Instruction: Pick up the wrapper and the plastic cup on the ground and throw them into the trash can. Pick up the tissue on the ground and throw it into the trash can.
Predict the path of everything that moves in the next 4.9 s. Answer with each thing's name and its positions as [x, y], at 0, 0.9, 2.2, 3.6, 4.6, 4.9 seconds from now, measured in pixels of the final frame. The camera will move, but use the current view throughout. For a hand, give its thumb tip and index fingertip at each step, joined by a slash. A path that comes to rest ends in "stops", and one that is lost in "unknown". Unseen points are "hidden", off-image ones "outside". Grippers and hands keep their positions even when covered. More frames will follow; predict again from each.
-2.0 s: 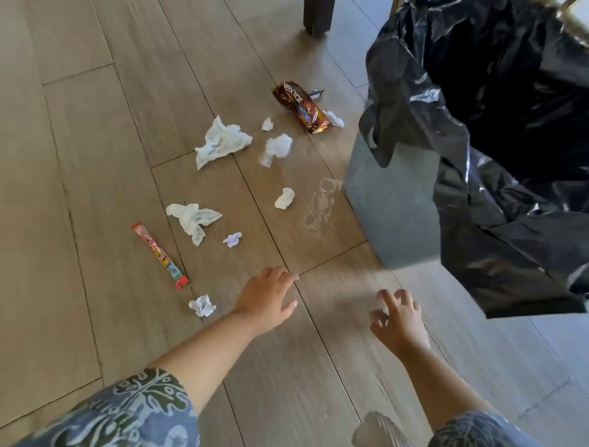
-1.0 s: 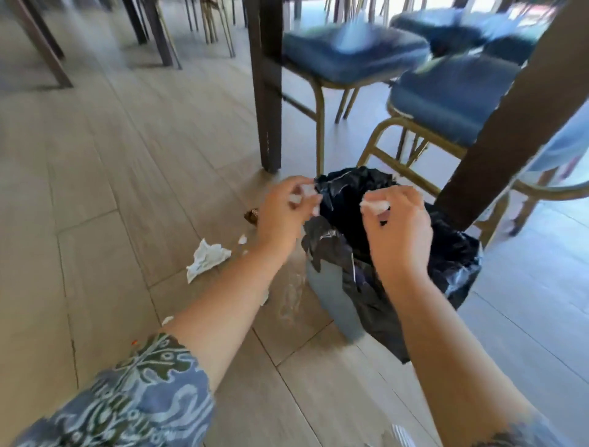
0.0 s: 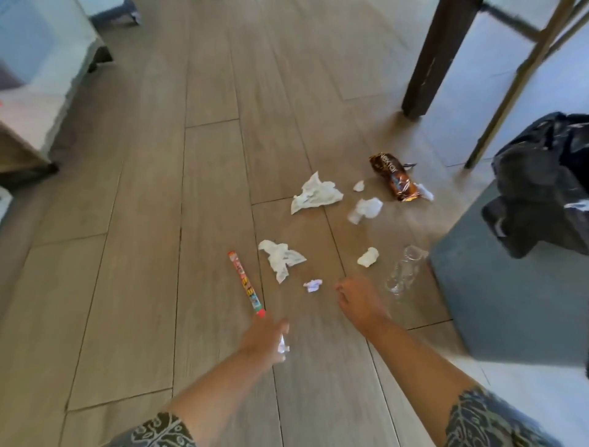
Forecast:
long red candy wrapper: [247, 284] [245, 285] [415, 122] hidden hidden hidden
clear plastic cup packaging: [406, 270] [404, 268] [508, 124] hidden hidden hidden
twisted white tissue: [280, 257] [280, 257] [280, 257] hidden [297, 258] [304, 229]
small white tissue wad: [368, 257] [368, 257] [368, 257] [368, 257] [354, 258] [366, 233]
left hand: [285, 353]/[286, 330] [262, 283]/[239, 296] [430, 147]/[435, 154] [455, 149]/[453, 150] [288, 260]/[290, 254] [297, 235]/[301, 233]
right hand: [344, 291]/[338, 294] [392, 272]/[393, 267] [521, 142]/[520, 142] [511, 118]/[492, 119] [360, 262]/[355, 261] [368, 235]/[366, 225]

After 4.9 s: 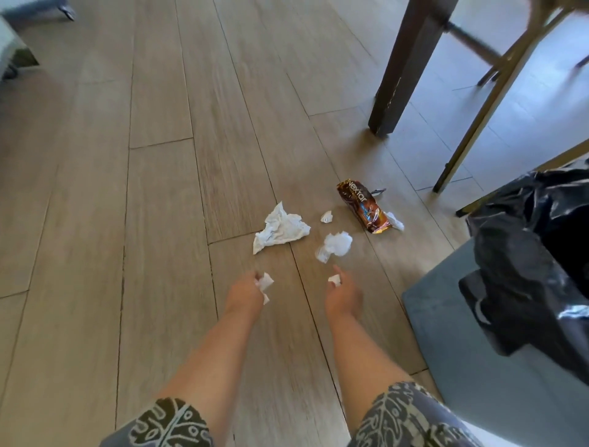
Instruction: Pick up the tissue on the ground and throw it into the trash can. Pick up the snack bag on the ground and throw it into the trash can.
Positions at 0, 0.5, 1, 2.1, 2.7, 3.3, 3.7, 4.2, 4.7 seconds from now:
twisted white tissue: [264, 285] [265, 268] [259, 245] outside hidden hidden hidden hidden hidden
thin crumpled white tissue: [335, 245] [331, 244] [334, 286] outside hidden hidden hidden hidden hidden
large crumpled white tissue: [281, 229] [281, 229] [284, 231] outside [548, 296] stops
tiny white tissue scrap: [327, 218] [327, 218] [327, 218] [327, 218] [327, 218] [327, 218] [327, 218] [320, 217] [314, 217]
brown Nextar snack bag: [364, 206] [364, 206] [364, 206] [364, 206] [364, 206] [364, 206] [364, 206] [360, 198] [374, 189]
left hand: [258, 286]/[263, 281] [262, 246]/[263, 256] [283, 249]/[291, 233] outside outside [378, 165]/[374, 160] [327, 212]/[330, 197] [319, 228]/[324, 233] [316, 213]/[316, 217]
right hand: [337, 284]/[334, 269] [318, 249]/[330, 233] [334, 293]/[330, 278] outside outside [417, 176]/[402, 175] [367, 225]/[363, 225] [367, 213]/[378, 194] [370, 206]/[375, 200]

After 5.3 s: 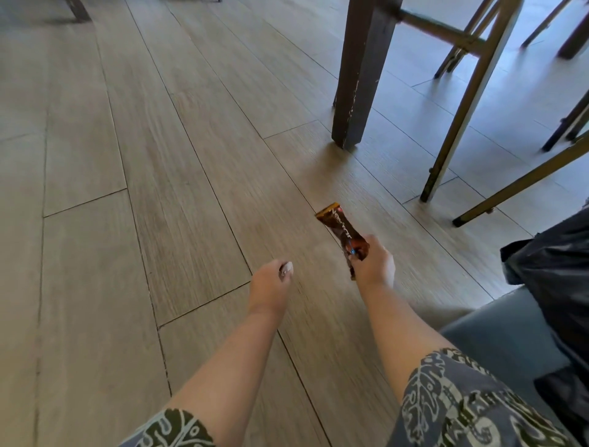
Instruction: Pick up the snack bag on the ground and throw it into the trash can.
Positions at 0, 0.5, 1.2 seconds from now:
tiny white tissue scrap: [287, 268] [327, 219] outside
brown Nextar snack bag: [346, 236] [410, 142] outside
left hand: [290, 264]/[289, 261] [342, 207]/[328, 199] outside
right hand: [354, 256]/[357, 241] [399, 198]/[412, 185] outside

